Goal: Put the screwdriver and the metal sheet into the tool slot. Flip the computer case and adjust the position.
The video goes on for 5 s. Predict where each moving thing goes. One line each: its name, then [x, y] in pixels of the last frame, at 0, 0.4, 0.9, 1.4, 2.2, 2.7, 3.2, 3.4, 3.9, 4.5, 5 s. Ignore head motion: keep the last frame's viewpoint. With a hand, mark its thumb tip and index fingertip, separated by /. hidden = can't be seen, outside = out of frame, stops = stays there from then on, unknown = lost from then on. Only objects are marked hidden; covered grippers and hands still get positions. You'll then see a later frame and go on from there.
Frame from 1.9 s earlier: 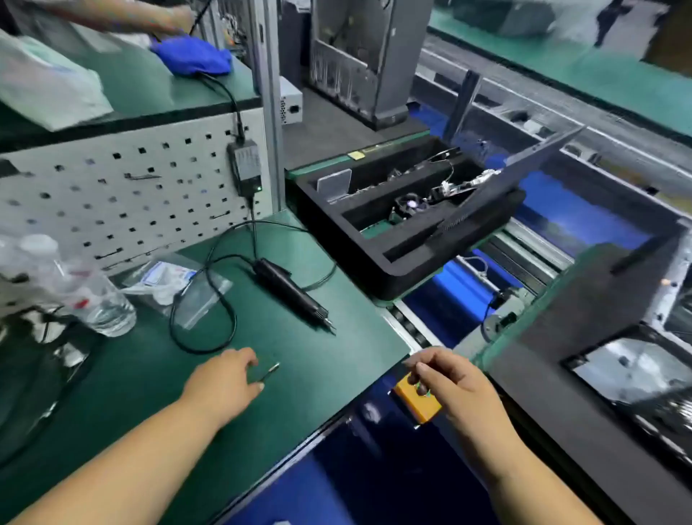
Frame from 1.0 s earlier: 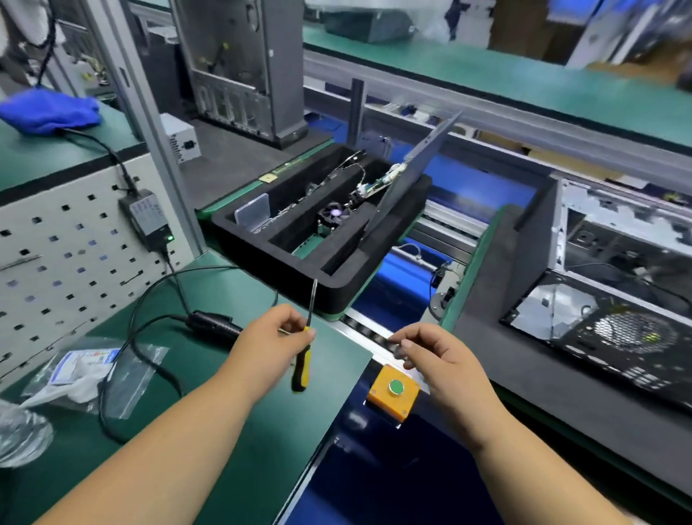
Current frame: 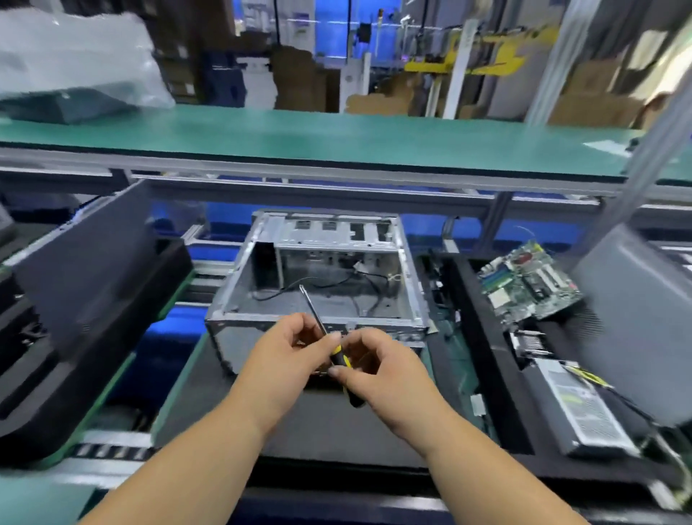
yellow and black screwdriver: [336, 353] [467, 332] [522, 382] [524, 386] hidden hidden [517, 389] stops
left hand: [335, 336]/[325, 345] [421, 324]/[425, 318] [463, 341]/[467, 332] [457, 338]/[461, 329] [304, 288]/[288, 267] [260, 283]/[234, 264] [253, 263]/[236, 241] [245, 266]/[229, 247] [324, 301]/[306, 272] [309, 311]/[250, 285] [256, 318]/[220, 274]
right hand: [329, 373]/[336, 357] [458, 349]/[464, 340] [520, 391]/[530, 387] [541, 404]/[531, 392] [413, 296]/[420, 285] [405, 301]/[406, 263] [388, 309]/[402, 268] [384, 313]/[402, 273] [394, 275]/[408, 263] [387, 274]/[388, 259] [372, 287]/[381, 278]

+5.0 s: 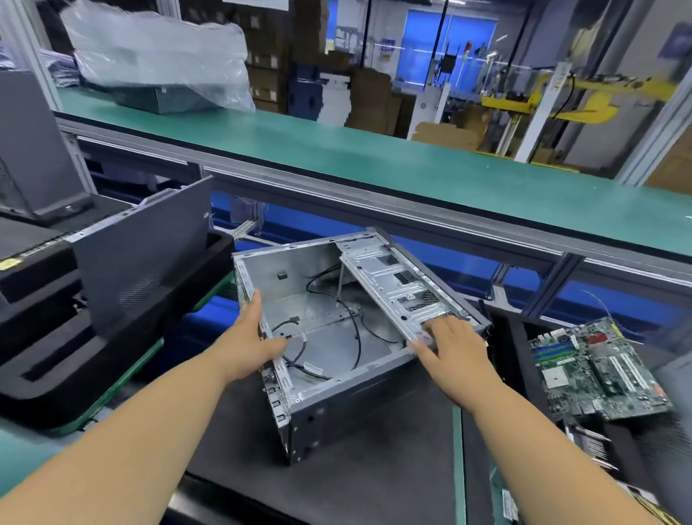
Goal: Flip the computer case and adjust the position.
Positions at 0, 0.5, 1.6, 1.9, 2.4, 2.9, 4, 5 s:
open metal computer case: [348, 330] [308, 319] [287, 310] [319, 319] [350, 329] [352, 326] [342, 303] [343, 306]
left hand: [282, 344]/[257, 289] [257, 324]/[247, 270] [251, 324]/[250, 299] [268, 330]/[233, 289] [312, 347]/[249, 311] [353, 336]/[285, 306] [304, 269]/[279, 248] [291, 266]/[275, 274]
right hand: [413, 340]/[424, 331] [373, 360]/[405, 350] [300, 352]/[339, 363] [355, 334]/[368, 350] [394, 304]/[403, 284] [399, 279]/[418, 256] [415, 302]/[456, 312] [420, 300]/[440, 317]

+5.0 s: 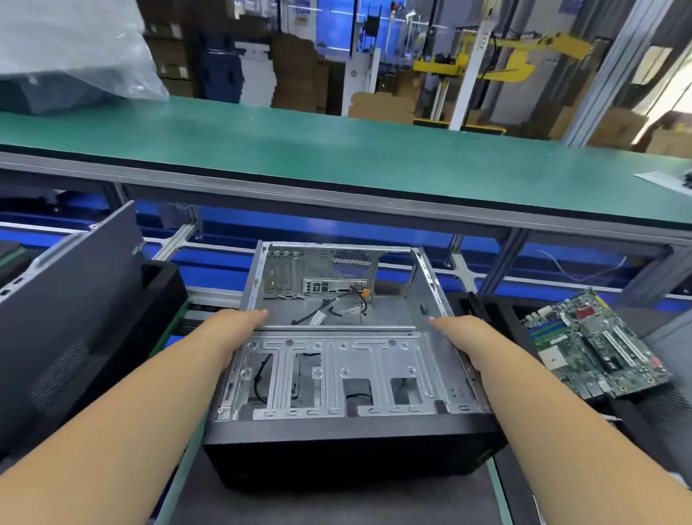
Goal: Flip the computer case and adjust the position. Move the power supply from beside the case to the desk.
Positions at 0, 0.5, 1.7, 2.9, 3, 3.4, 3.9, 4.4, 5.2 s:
open metal computer case: [348, 355] [349, 338] [366, 268] [355, 251] [353, 252] [325, 252] [314, 241] [327, 240] [362, 254]
left hand: [268, 309]/[246, 317] [257, 312]/[251, 315] [270, 292]/[252, 302] [280, 286]/[269, 287] [280, 284]/[266, 290] [306, 298]/[273, 320] [305, 288]/[253, 321] [305, 296]/[261, 323] [445, 415]/[453, 409]
right hand: [427, 320]/[447, 331] [453, 325]/[455, 327] [454, 316]/[461, 315] [435, 306]/[440, 299] [437, 308]/[440, 301] [430, 334]/[434, 324] [427, 324]/[430, 318] [433, 325]/[448, 322] [545, 472]/[540, 466]

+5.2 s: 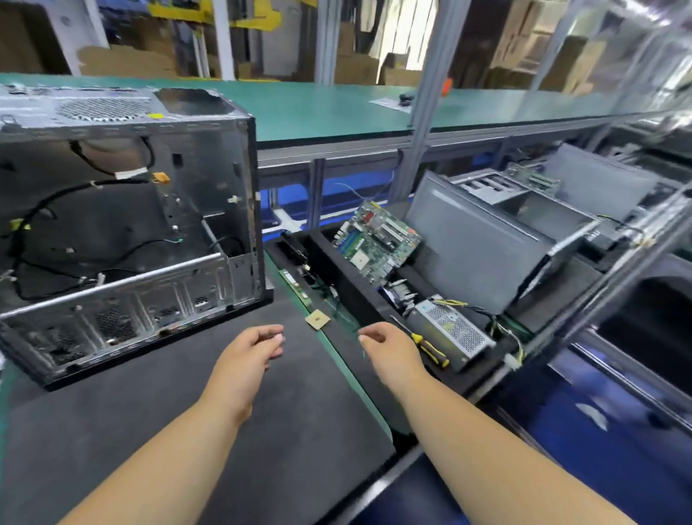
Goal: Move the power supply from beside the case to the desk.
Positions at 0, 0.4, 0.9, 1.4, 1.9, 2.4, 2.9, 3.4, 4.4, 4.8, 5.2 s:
grey power supply with yellow wires: [451, 331] [451, 331] [451, 331] [451, 331] [439, 332] [434, 330] [433, 322] [429, 269] [235, 338] [217, 387] [200, 401]
left hand: [277, 338]/[282, 329] [332, 338]/[337, 330] [398, 319]/[404, 312] [412, 316]/[417, 310] [414, 316]/[420, 310] [407, 316]/[413, 310] [393, 319]/[399, 312] [385, 310]/[386, 300] [208, 324]/[243, 326] [163, 331]/[195, 335] [136, 366]/[162, 371]
right hand: [362, 335]/[358, 333] [427, 325]/[426, 325] [486, 321]/[486, 308] [484, 298]/[480, 300] [442, 330]/[467, 289] [436, 342]/[462, 286] [443, 331]/[458, 281] [434, 292]/[455, 223] [220, 366]/[241, 273] [223, 354]/[196, 313] [160, 405]/[133, 363]

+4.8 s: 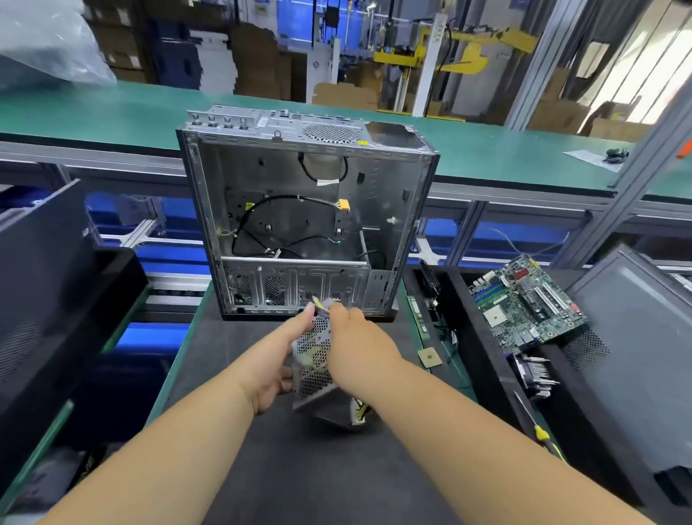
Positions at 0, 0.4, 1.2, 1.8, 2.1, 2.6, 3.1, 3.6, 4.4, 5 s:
grey power supply with yellow wires: [327, 373] [309, 378] [310, 377] [313, 384] [315, 383] stops
black cable with orange connector: [283, 197] [283, 197] [283, 197] [283, 197] [283, 197] [289, 212] [284, 235] [282, 238] [284, 248] [284, 248]
left hand: [311, 308]/[327, 322] [283, 327]/[294, 340] [228, 357]/[228, 365] [284, 350]/[268, 327] [283, 322]/[273, 295] [267, 297]/[261, 269] [259, 301]/[257, 277] [264, 307]/[264, 284] [290, 325]/[290, 300] [398, 362]/[395, 334]
right hand: [341, 348]/[333, 305] [284, 365]/[278, 323] [298, 349]/[312, 313] [316, 354]/[335, 323] [323, 338]/[339, 323] [325, 226]/[330, 207] [311, 266]/[325, 256] [318, 273]/[331, 265] [345, 288]/[352, 261] [469, 346]/[464, 336]

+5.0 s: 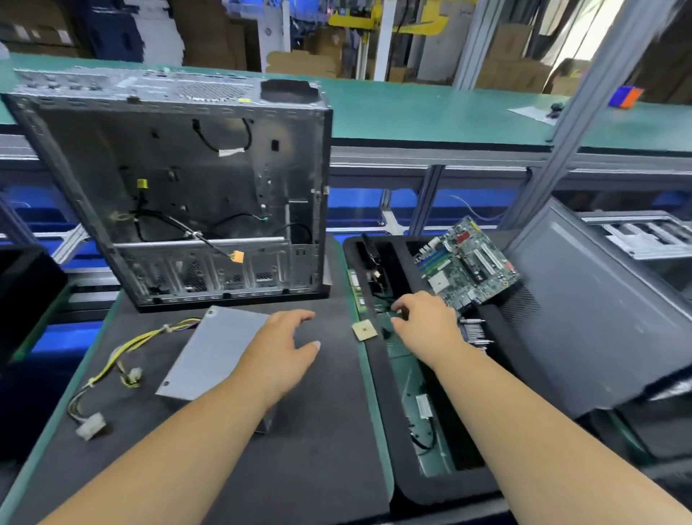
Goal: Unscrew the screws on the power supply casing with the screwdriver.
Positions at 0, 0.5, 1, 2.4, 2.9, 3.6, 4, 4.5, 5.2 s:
yellow and black screwdriver: [472, 395] [472, 395] [472, 401] [268, 310] [261, 333] [318, 310] [310, 285] [292, 282] [283, 277]
grey power supply with yellow wires: [218, 359] [218, 359] [218, 359] [227, 372] [223, 378] [251, 386] [251, 385] [252, 380] [252, 379]
left hand: [314, 338]/[313, 310] [373, 352]/[371, 325] [373, 358]/[371, 330] [249, 406]/[226, 321] [226, 429]/[237, 328] [291, 347]/[281, 324] [300, 346]/[276, 336] [295, 333]/[278, 323] [285, 325]/[281, 322]
right hand: [394, 315]/[392, 305] [453, 364]/[449, 357] [468, 378]/[465, 369] [261, 314]/[266, 313] [248, 358]/[270, 349] [321, 306]/[316, 300] [314, 288]/[316, 279] [297, 269]/[304, 259] [288, 263]/[294, 255]

